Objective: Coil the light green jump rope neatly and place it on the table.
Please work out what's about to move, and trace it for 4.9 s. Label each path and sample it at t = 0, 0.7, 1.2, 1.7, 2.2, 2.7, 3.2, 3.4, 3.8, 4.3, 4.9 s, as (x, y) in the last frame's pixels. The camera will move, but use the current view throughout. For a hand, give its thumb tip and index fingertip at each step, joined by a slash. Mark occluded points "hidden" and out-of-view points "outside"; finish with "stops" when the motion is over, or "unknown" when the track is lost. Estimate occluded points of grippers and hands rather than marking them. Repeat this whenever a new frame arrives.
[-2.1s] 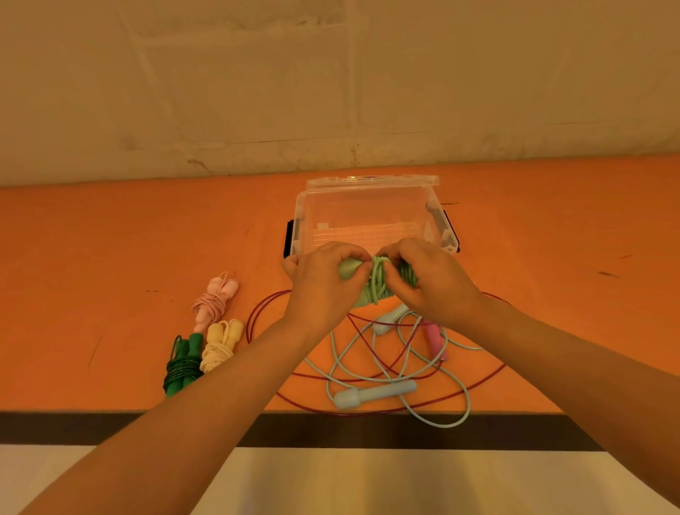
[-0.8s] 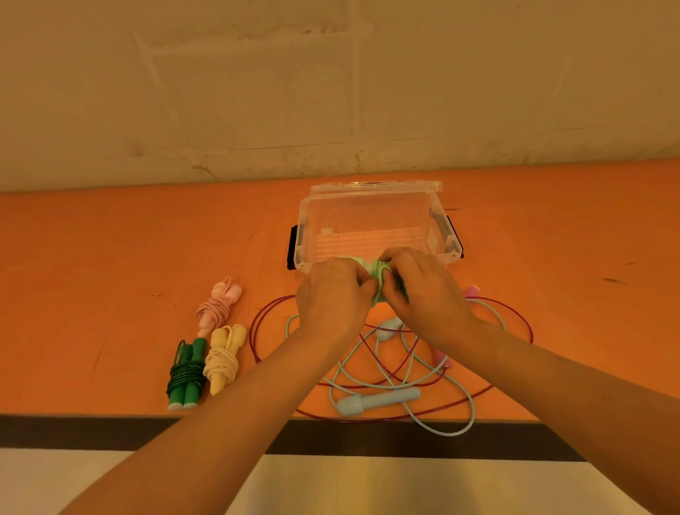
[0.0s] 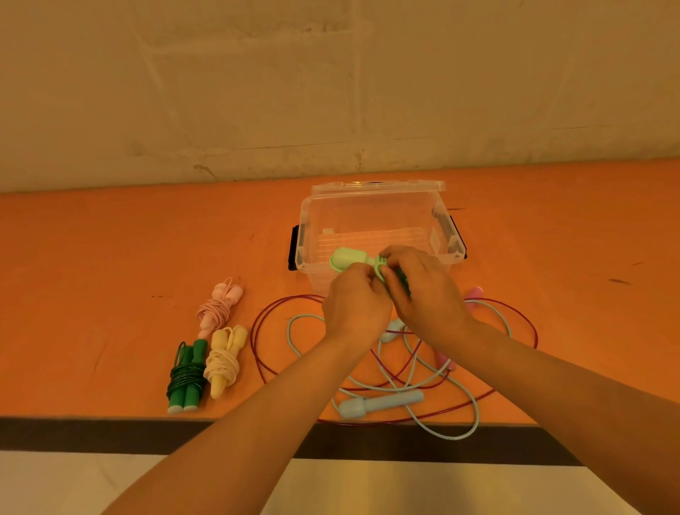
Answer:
light green jump rope: (379, 270) (371, 275) (371, 281) (382, 305) (394, 325) (395, 330) (384, 321) (382, 311) (376, 311) (374, 304) (366, 300)
left hand: (376, 273)/(385, 280) (369, 279)/(363, 283) (366, 280)/(359, 279) (369, 297)/(365, 297) (376, 312)/(379, 314) (377, 308)/(380, 317) (371, 307)/(372, 311) (372, 301)/(372, 307) (367, 301)/(360, 305) (356, 300)/(355, 299) (350, 282)/(342, 284)
right hand: (385, 268)/(385, 268) (378, 274)/(381, 277) (371, 281)/(371, 245) (374, 297)/(368, 268) (382, 312)/(378, 296) (377, 316)/(377, 288) (366, 323)/(361, 293) (370, 342)/(358, 280) (369, 337)/(357, 278) (357, 328)/(348, 270) (353, 325)/(346, 268)

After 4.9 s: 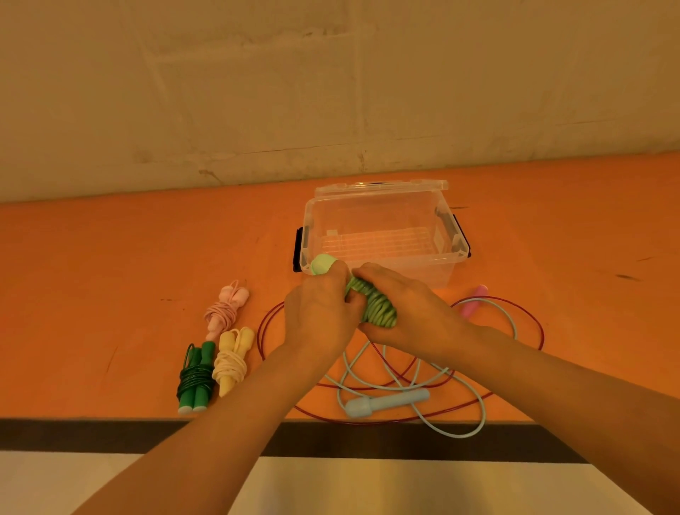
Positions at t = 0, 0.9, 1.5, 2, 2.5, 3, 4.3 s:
light green jump rope: (369, 301) (365, 303) (372, 288) (373, 281) (377, 273) (379, 286) (371, 299)
left hand: (353, 283)/(345, 284) (345, 288)/(340, 287) (355, 288)/(347, 290) (360, 285)/(355, 284) (359, 279)/(363, 274) (371, 297)/(361, 289) (366, 302)/(365, 261)
right hand: (356, 325)/(348, 269) (353, 327)/(341, 275) (364, 294)/(352, 263) (367, 284)/(358, 264) (368, 273)/(364, 251) (373, 288)/(368, 265) (370, 297)/(363, 273)

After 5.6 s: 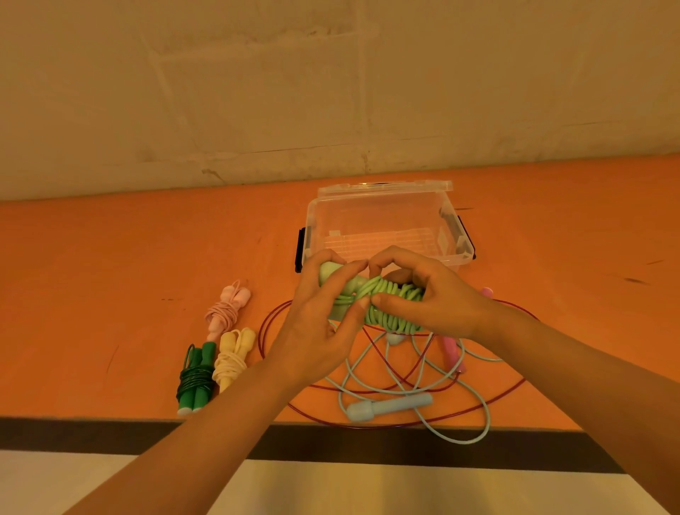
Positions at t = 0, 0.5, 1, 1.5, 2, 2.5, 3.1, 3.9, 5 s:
light green jump rope: (375, 297) (376, 301) (377, 304) (374, 307) (372, 300) (377, 307) (379, 305) (378, 327) (379, 311)
left hand: (365, 295)/(364, 258) (376, 328)/(376, 281) (385, 330)/(375, 283) (386, 334)/(376, 286) (379, 316)/(369, 278) (382, 331)/(375, 303) (364, 307)/(368, 299) (360, 319)/(356, 308) (363, 311)/(360, 305)
right hand: (371, 294)/(365, 275) (376, 291)/(377, 280) (376, 294)/(369, 282) (377, 304)/(369, 290) (371, 311)/(366, 281) (371, 325)/(371, 295) (370, 320)/(373, 296) (370, 350)/(353, 302) (380, 331)/(373, 296)

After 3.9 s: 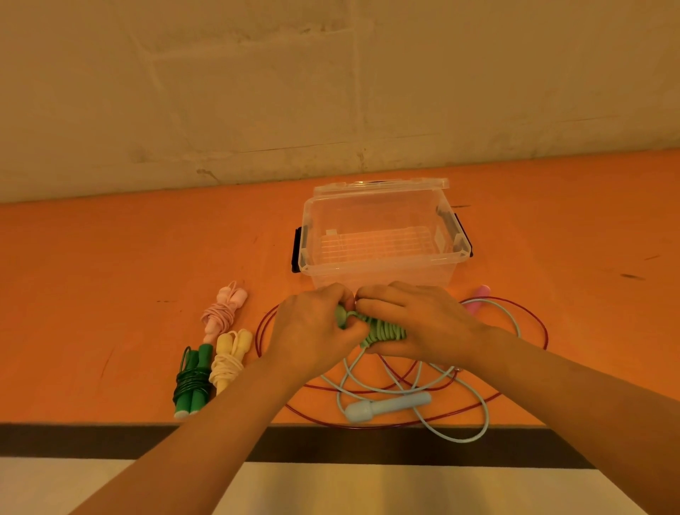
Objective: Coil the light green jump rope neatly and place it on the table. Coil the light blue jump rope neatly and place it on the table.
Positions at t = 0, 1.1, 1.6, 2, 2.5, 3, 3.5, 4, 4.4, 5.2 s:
light green jump rope: (375, 327) (379, 309) (375, 314) (366, 305) (352, 332) (276, 359) (194, 423) (212, 441) (218, 441) (213, 454)
left hand: (357, 318)/(352, 308) (360, 311)/(357, 305) (345, 309)/(356, 303) (328, 300)/(337, 293) (336, 312)/(340, 305) (270, 362)/(273, 336) (247, 473)/(213, 393) (262, 495)/(237, 414) (240, 480)/(230, 417) (243, 494)/(230, 412)
right hand: (367, 350)/(350, 301) (377, 330)/(370, 295) (370, 334)/(361, 296) (371, 324)/(362, 290) (356, 348)/(350, 309) (291, 380)/(295, 343) (212, 436)/(235, 404) (234, 450)/(250, 421) (233, 448)/(251, 420) (248, 448)/(248, 413)

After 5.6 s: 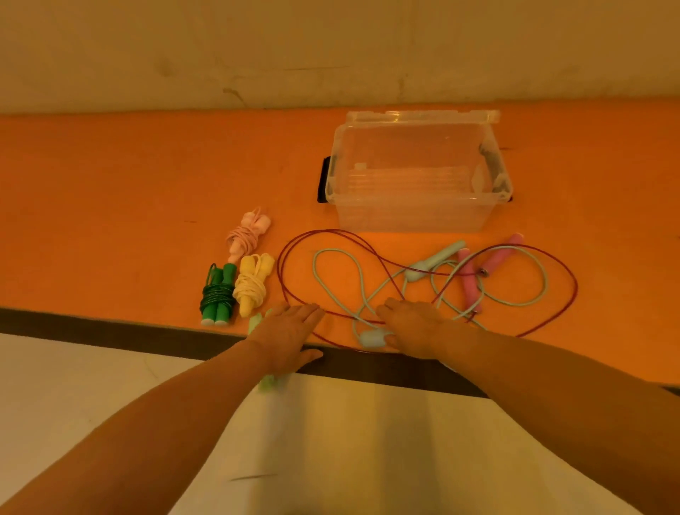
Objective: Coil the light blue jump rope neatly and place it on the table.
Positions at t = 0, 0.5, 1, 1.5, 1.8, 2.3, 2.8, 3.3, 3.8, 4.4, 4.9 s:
light blue jump rope: (414, 287) (427, 302) (416, 300) (406, 308) (406, 317) (424, 304) (432, 296) (434, 288) (424, 282) (412, 289) (416, 285)
red jump rope with pink handles: (470, 278) (470, 278) (470, 278) (470, 278) (470, 278) (491, 268) (460, 316) (460, 313) (465, 318) stops
left hand: (326, 347)/(326, 301) (400, 337)/(403, 321) (386, 312)/(389, 294) (364, 324)/(373, 308) (362, 330)/(382, 297) (407, 321)/(419, 285) (393, 292)/(401, 281) (394, 291)/(403, 273) (410, 287)/(409, 249) (379, 242)/(372, 270) (382, 252)/(379, 262)
right hand: (383, 333)/(374, 308) (445, 347)/(442, 325) (443, 312)/(442, 294) (419, 319)/(421, 317) (424, 333)/(430, 330) (432, 305)/(433, 303) (451, 287)/(448, 284) (464, 268)/(456, 259) (437, 247)/(426, 263) (442, 240)/(423, 250) (435, 235)/(414, 242)

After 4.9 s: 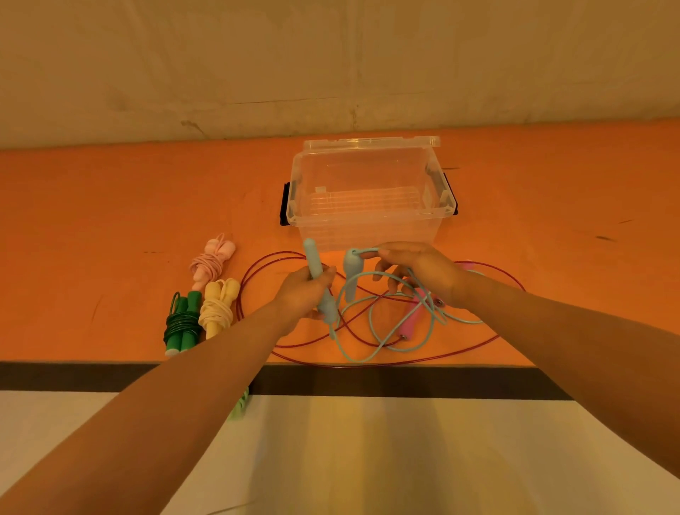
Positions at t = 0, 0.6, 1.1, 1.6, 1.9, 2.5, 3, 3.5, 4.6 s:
light blue jump rope: (369, 296) (377, 319) (374, 324) (373, 325) (372, 326) (370, 337) (373, 319) (376, 328) (383, 318)
left hand: (335, 268)/(334, 278) (304, 346)/(322, 338) (327, 382)/(315, 357) (342, 371)/(333, 349) (346, 383)/(356, 360) (339, 371)/(354, 355) (284, 317)/(293, 294) (319, 368)/(326, 344) (315, 337)/(300, 315)
right hand: (378, 248)/(361, 256) (395, 252)/(381, 258) (389, 272)/(378, 278) (388, 277)/(376, 283) (386, 286)/(377, 293) (390, 316)/(385, 310) (413, 304)/(413, 297) (414, 290)/(419, 289) (429, 279)/(437, 279)

